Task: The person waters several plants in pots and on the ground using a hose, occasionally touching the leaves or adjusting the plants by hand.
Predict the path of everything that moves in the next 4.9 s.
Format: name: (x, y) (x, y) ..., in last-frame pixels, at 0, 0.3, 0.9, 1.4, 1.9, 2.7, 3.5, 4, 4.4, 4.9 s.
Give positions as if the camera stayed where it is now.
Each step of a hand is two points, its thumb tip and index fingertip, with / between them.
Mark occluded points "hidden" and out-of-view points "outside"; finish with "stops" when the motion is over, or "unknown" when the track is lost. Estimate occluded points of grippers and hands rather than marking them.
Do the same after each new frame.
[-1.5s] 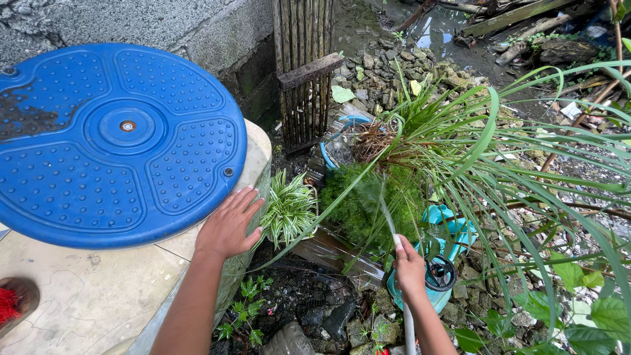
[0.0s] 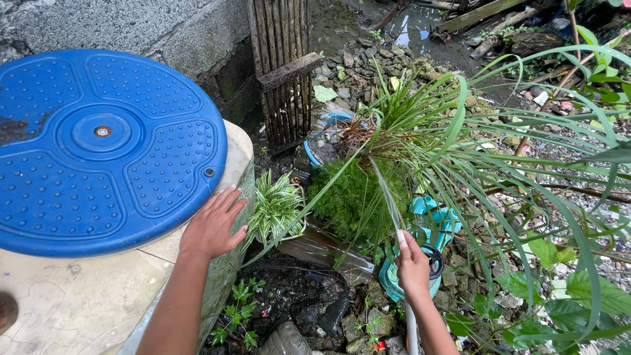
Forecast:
white garden hose: (410, 318) (409, 318) (405, 319) (403, 320) (403, 320) (405, 319) (420, 323) (435, 335) (440, 341) (447, 346)
right hand: (403, 245)/(402, 232) (399, 245)/(398, 231) (391, 246)/(389, 232) (386, 245)/(384, 232) (386, 247)/(385, 234) (399, 245)/(398, 232) (427, 248)/(428, 234) (439, 256)/(439, 242) (445, 259)/(444, 246) (457, 263)/(456, 249)

